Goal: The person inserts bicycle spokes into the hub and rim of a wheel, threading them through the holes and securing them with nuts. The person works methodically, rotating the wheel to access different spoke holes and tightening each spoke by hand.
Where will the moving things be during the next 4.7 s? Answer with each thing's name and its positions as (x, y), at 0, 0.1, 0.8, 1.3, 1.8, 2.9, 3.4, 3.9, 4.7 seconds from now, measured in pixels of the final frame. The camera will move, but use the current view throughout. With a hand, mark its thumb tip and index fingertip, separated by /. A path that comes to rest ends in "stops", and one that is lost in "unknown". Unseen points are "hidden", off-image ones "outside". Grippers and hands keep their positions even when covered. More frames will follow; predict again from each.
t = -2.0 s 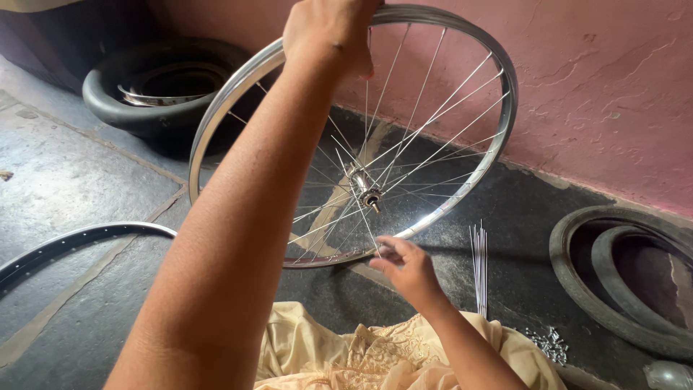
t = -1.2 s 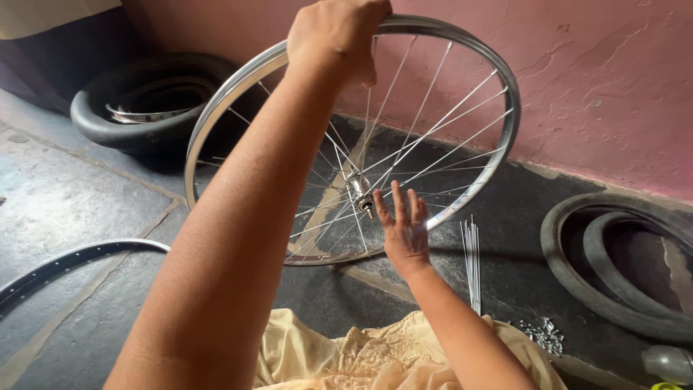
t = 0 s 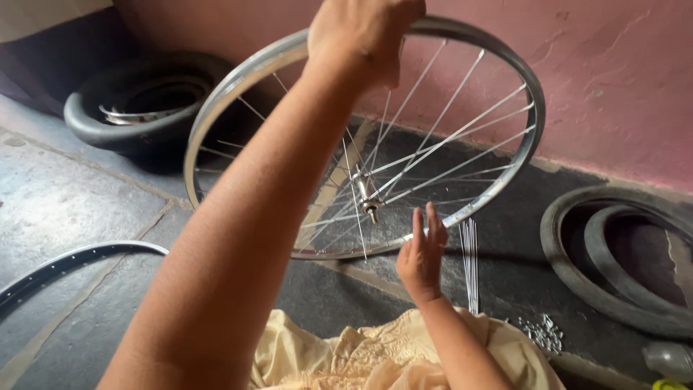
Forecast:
silver spoked bicycle wheel: (365, 148) (367, 147) (374, 150) (398, 154) (393, 146) (327, 180) hidden hidden (330, 182)
thin metal spoke: (355, 199) (355, 199) (355, 199) (355, 199) (355, 199) (355, 199) (400, 211) (412, 210) (413, 215)
left hand: (385, 73)/(415, 19) (389, 80)/(422, 20) (391, 62)/(426, 23) (436, 64)/(469, 35) (442, 23)/(429, 20) (356, 36)/(343, 36) unknown
right hand: (409, 240)/(413, 212) (400, 250)/(402, 238) (372, 274)/(364, 268) (393, 261)/(379, 253) (522, 242)/(564, 236) (430, 238)/(438, 218) (454, 227)/(445, 224) (473, 224)/(464, 225) (471, 226)/(463, 224)

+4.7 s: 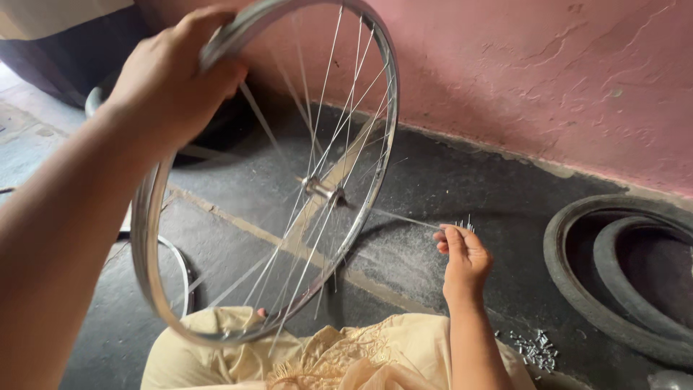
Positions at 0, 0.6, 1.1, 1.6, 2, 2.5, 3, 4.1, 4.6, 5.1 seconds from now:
silver spoked bicycle wheel: (281, 175) (293, 161) (288, 162) (289, 167) (285, 164) (288, 165) (290, 163) (294, 165) (293, 167) (282, 165)
thin metal spoke: hidden hidden hidden hidden hidden hidden (337, 203) (338, 204) (312, 209) (275, 179)
left hand: (237, 72)/(225, 21) (272, 24)/(263, 23) (262, 32)/(251, 10) (272, 38)/outside (269, 43)/outside (271, 44)/outside (273, 41)/outside (280, 39)/outside (280, 24)/outside (272, 27)/outside
right hand: (451, 229)/(444, 227) (471, 230)/(464, 227) (479, 233)/(491, 223) (297, 273)/(304, 233) (437, 158)/(435, 142) (335, 244)/(331, 217) (322, 214)/(331, 206) (341, 221)/(332, 207) (297, 239)/(292, 228) (280, 193)/(257, 174)

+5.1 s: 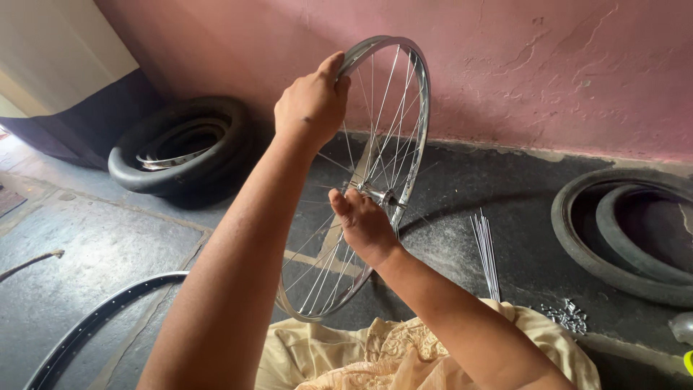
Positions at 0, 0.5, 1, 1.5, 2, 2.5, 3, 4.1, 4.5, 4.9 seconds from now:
silver spoked bicycle wheel: (355, 180) (352, 177) (348, 176) (350, 182) (340, 167) (324, 172) (331, 167) (394, 173) (411, 179) (414, 186)
thin metal spoke: (340, 194) (333, 197) (329, 201) (326, 198) (324, 196) (296, 205) (331, 200) hidden hidden (439, 217)
left hand: (344, 78)/(337, 56) (339, 89)/(330, 60) (336, 104)/(318, 73) (332, 153)/(329, 135) (297, 200)/(285, 162) (256, 214)/(261, 216) (285, 216)/(286, 207) (439, 198)/(433, 188) (442, 237)/(463, 230) (474, 270)/(471, 265)
right hand: (343, 206)/(327, 192) (338, 198)/(353, 204) (332, 193)/(327, 193) (335, 171)/(328, 168) (322, 206)/(317, 198) (553, 299)/(556, 289) (552, 321)/(561, 320) (440, 320)/(439, 315) (461, 336)/(453, 327) (470, 359)/(464, 356)

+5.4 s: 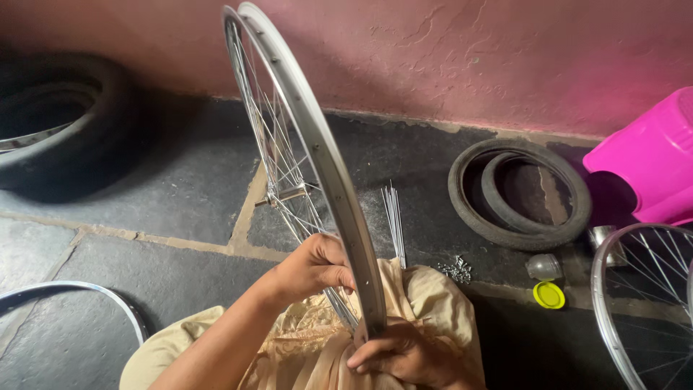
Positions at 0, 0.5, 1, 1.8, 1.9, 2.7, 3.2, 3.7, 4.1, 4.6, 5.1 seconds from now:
silver spoked bicycle wheel: (303, 179) (285, 181) (291, 180) (287, 178) (287, 177) (291, 178) (288, 179) (287, 179) (286, 177) (290, 175) (297, 179)
thin metal spoke: (321, 225) (308, 221) (310, 220) (310, 217) (309, 217) (311, 215) (311, 217) (310, 217) (310, 210) hidden hidden
small metal spoke nut: hidden hidden (392, 275) (369, 260) (368, 258) (368, 257) (368, 258) hidden hidden hidden hidden
left hand: (354, 281)/(358, 281) (350, 270)/(358, 268) (353, 265)/(365, 263) (354, 261)/(362, 262) (353, 260)/(361, 262) (357, 255)/(365, 255) (362, 255)/(374, 251) (359, 258)/(373, 255) (352, 250)/(357, 250) (347, 266)/(356, 266) (339, 251)/(349, 248)
right hand: (362, 371)/(355, 365) (401, 327)/(398, 321) (396, 279)/(400, 270) (367, 270)/(372, 259) (367, 269)/(370, 258) (375, 270)/(370, 260) (384, 282)/(373, 262) (384, 285)/(371, 261) (382, 284)/(371, 258) (379, 308)/(369, 281) (374, 289)/(379, 259)

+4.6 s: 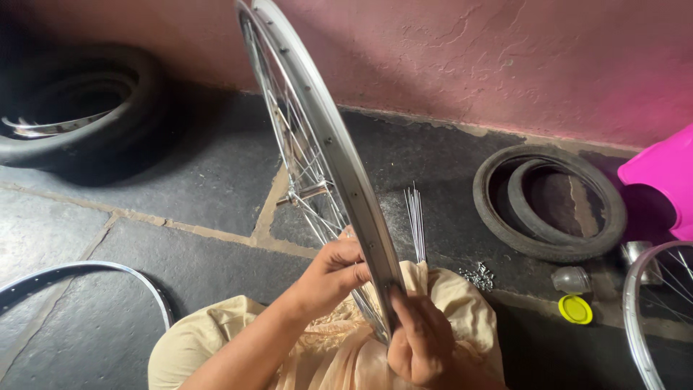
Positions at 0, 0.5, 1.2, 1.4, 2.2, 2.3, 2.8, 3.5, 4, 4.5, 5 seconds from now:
silver spoked bicycle wheel: (321, 173) (328, 178) (329, 177) (328, 178) (331, 179) (330, 178) (330, 180) (331, 181) stops
left hand: (374, 267)/(382, 269) (367, 253)/(378, 250) (374, 254)/(383, 259) (379, 253)/(385, 266) (365, 211)/(382, 208) (364, 213)/(381, 211) (365, 218)/(381, 213) (364, 218)/(377, 218) (357, 180)/(362, 172) (339, 164)/(334, 149) (338, 140)/(345, 136)
right hand: (404, 312)/(396, 284) (399, 292)/(406, 263) (397, 293)/(406, 265) (397, 294)/(405, 266) (400, 294)/(407, 268) (400, 293)/(407, 267) (400, 294)/(405, 269) stops

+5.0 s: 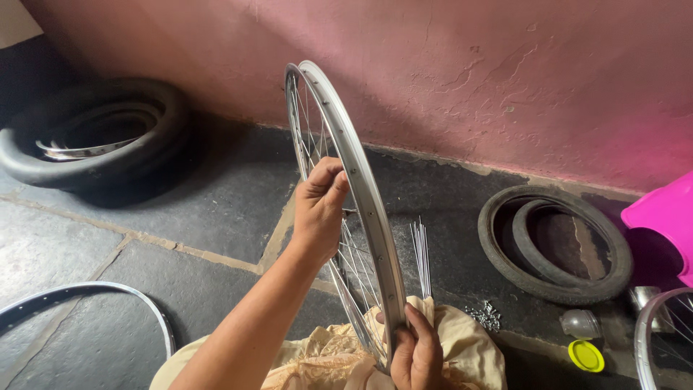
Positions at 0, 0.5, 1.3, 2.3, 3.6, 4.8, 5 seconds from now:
silver spoked bicycle wheel: (344, 217) (308, 201) (266, 203) (279, 195) (309, 201) (280, 210) (278, 205)
thin metal spoke: hidden hidden hidden (305, 246) (289, 238) (287, 254) (290, 240)
left hand: (349, 175)/(356, 171) (335, 239)/(284, 176) (194, 257)/(195, 180) (212, 238)/(222, 167) (262, 310)/(269, 273) (232, 342)/(243, 286) (229, 324)/(240, 269)
right hand: (405, 331)/(409, 309) (354, 334)/(353, 291) (371, 280)/(366, 268) (309, 282)/(298, 268) (300, 233)/(296, 233) (386, 256)/(386, 241) (446, 280)/(451, 263)

